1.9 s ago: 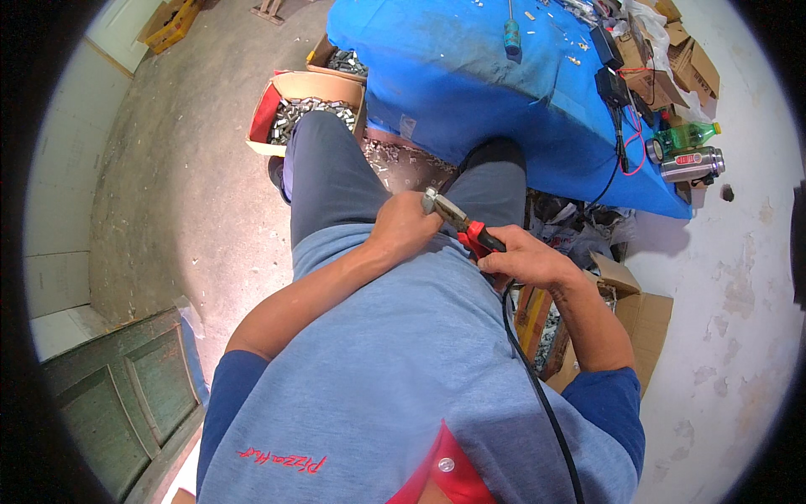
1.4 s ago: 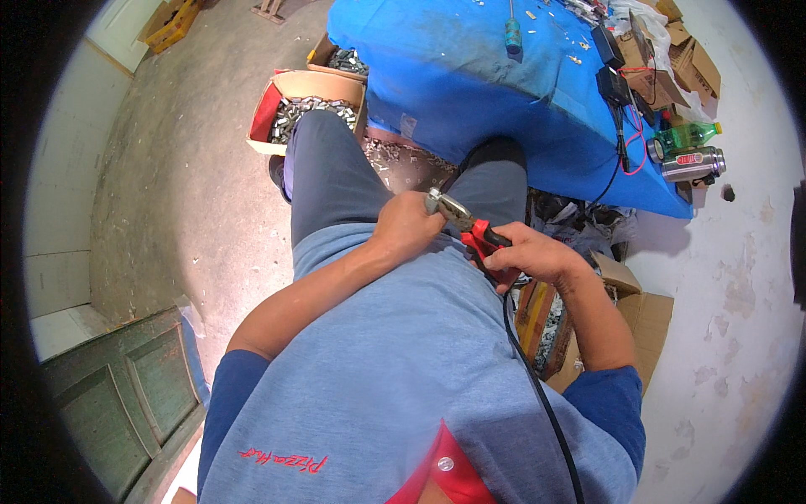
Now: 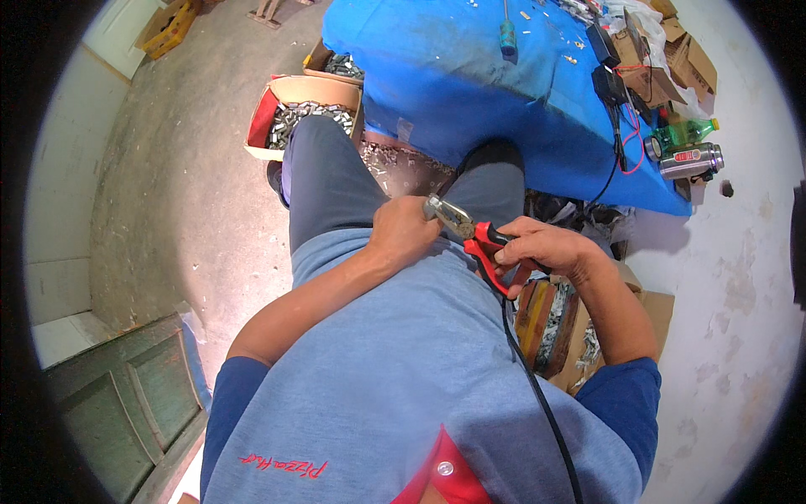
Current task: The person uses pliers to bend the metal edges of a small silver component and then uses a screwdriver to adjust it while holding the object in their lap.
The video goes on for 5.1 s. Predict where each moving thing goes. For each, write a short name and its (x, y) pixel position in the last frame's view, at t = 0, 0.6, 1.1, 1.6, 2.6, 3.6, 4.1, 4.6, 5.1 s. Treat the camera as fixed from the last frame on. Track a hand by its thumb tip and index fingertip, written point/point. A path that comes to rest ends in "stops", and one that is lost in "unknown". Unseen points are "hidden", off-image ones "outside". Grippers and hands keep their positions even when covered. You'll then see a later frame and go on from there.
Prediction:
red and black pliers: (479, 238) (480, 229) (465, 187) (458, 175) (466, 181) (465, 178) (489, 206) (480, 213) (477, 212)
left hand: (440, 217)/(430, 218) (440, 216)/(428, 218) (459, 226)/(461, 214) (449, 237)/(451, 239) (438, 196)/(445, 224) (424, 184)/(425, 222) (420, 180)/(420, 218) (419, 178)/(423, 213) (424, 182)/(423, 219)
right hand: (498, 258)/(486, 265) (501, 248)/(480, 249) (447, 212)/(444, 194) (440, 204)/(440, 189) (448, 211)/(447, 195) (453, 206)/(443, 192) (489, 251)/(471, 210) (502, 243)/(496, 194) (503, 233)/(492, 193)

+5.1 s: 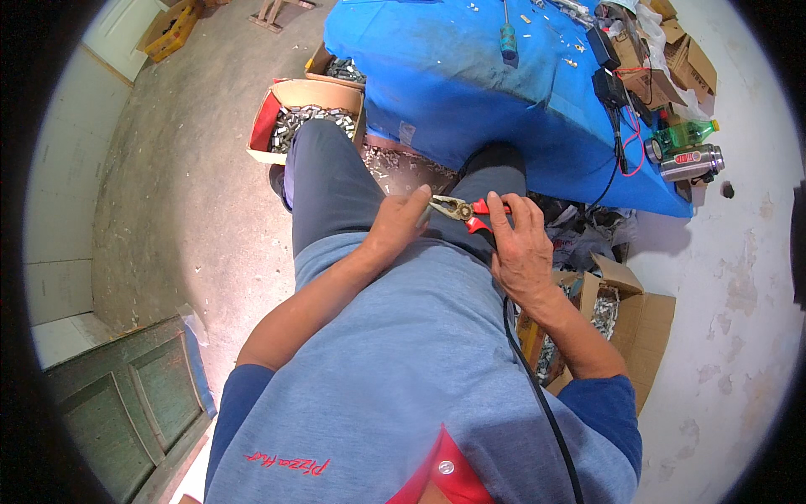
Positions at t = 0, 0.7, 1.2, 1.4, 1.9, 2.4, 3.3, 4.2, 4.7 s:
left hand: (426, 185)/(425, 222) (429, 188)/(424, 223) (450, 214)/(434, 233) (452, 228)/(442, 234) (443, 220)/(432, 221) (443, 220)/(431, 216) (445, 223)/(430, 221) (436, 220)/(420, 219) (441, 220)/(423, 222)
right hand: (504, 235)/(494, 196) (507, 239)/(498, 199) (508, 252)/(497, 208) (511, 257)/(497, 210) (506, 241)/(501, 204) (505, 247)/(499, 205) (510, 240)/(499, 204) (496, 240)/(489, 205) (499, 237)/(492, 201)

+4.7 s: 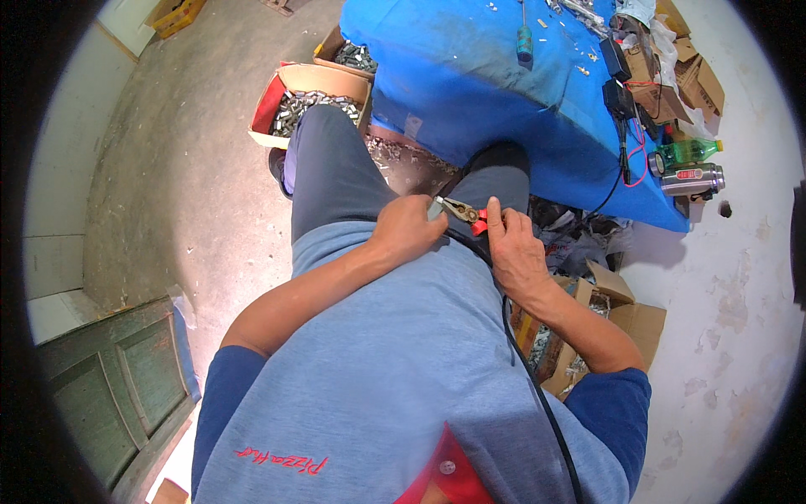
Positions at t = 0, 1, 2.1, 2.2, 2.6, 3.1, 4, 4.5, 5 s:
red and black pliers: (482, 220) (475, 219) (475, 235) (478, 235) (511, 212) (495, 215) (484, 207) (483, 216) (484, 220)
left hand: (444, 215)/(426, 217) (436, 214)/(419, 213) (447, 207)/(438, 203) (450, 206)/(441, 204) (452, 203)/(438, 211) (443, 197)/(430, 200) (440, 203)/(429, 197) stops
right hand: (500, 237)/(497, 201) (497, 238)/(490, 205) (488, 263)/(460, 252) (489, 267)/(459, 257) (512, 249)/(493, 209) (511, 244)/(513, 195) (503, 229)/(502, 187) (501, 241)/(500, 195) (499, 252)/(503, 203)

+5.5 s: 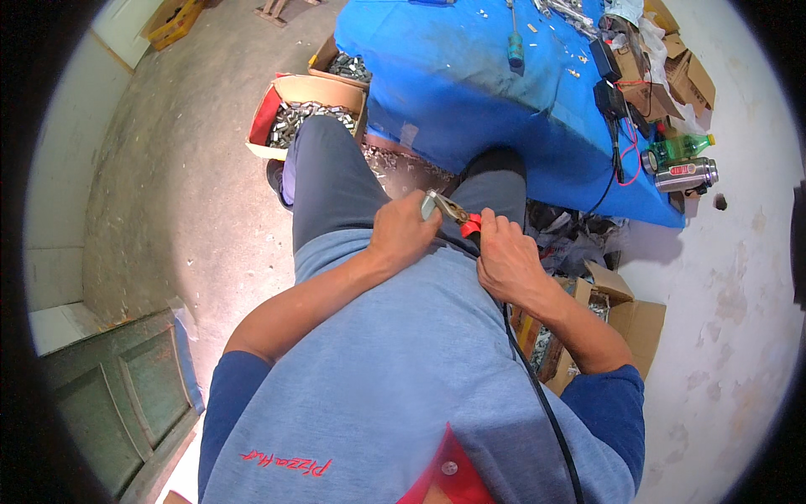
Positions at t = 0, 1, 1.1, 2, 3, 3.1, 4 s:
red and black pliers: (472, 226) (472, 183) (470, 183) (495, 223) (480, 241) (478, 238) (469, 238)
small silver component: (428, 207) (438, 222) (437, 222) (431, 220) (428, 218) stops
left hand: (436, 208)/(424, 205) (459, 233)/(447, 237) (460, 237)/(451, 240) (455, 232)/(438, 239) (453, 230)/(439, 237) (451, 231)/(442, 237) (447, 231)/(444, 237)
right hand: (489, 253)/(488, 217) (454, 215)/(451, 193) (454, 215)/(450, 194) (510, 249)/(504, 213) (498, 271)/(484, 232) (495, 271)/(480, 231) (485, 269)/(474, 226)

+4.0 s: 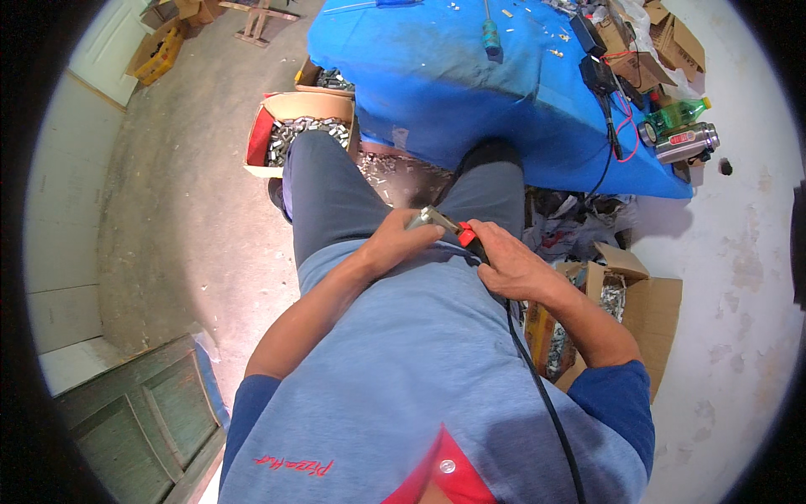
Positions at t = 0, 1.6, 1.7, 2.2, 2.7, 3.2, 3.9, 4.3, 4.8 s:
right hand: (487, 264)/(471, 222) (482, 251)/(460, 210) (482, 251)/(460, 210) (481, 249)/(462, 212) (478, 252)/(462, 218) (483, 247)/(460, 209) (491, 247)/(469, 212) (487, 252)/(464, 218) (482, 254)/(461, 222)

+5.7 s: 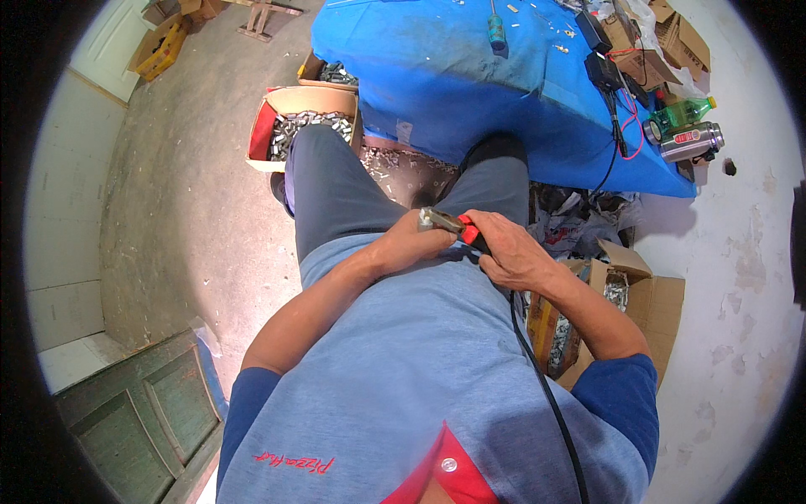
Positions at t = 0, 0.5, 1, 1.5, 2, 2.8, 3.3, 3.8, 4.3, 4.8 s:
red and black pliers: (469, 231) (468, 229) (471, 225) (460, 200) (459, 204) (474, 222) (468, 228) stops
small silver component: (426, 220) (428, 221) (435, 229) (435, 230) (436, 229) (426, 214) (415, 203) stops
left hand: (455, 237)/(461, 239) (458, 238)/(455, 245) (462, 245)/(451, 256) (459, 250)/(462, 245) (460, 245)/(460, 242) (451, 217)/(438, 235) (433, 203)/(426, 222) (431, 207)/(430, 214) stops
right hand: (486, 254)/(469, 216) (489, 251)/(466, 217) (483, 247)/(466, 215) (444, 231)/(439, 211) (442, 232)/(440, 212) (468, 250)/(461, 227) (484, 256)/(473, 215) (477, 253)/(473, 209) (476, 254)/(471, 212) (476, 257)/(468, 217)

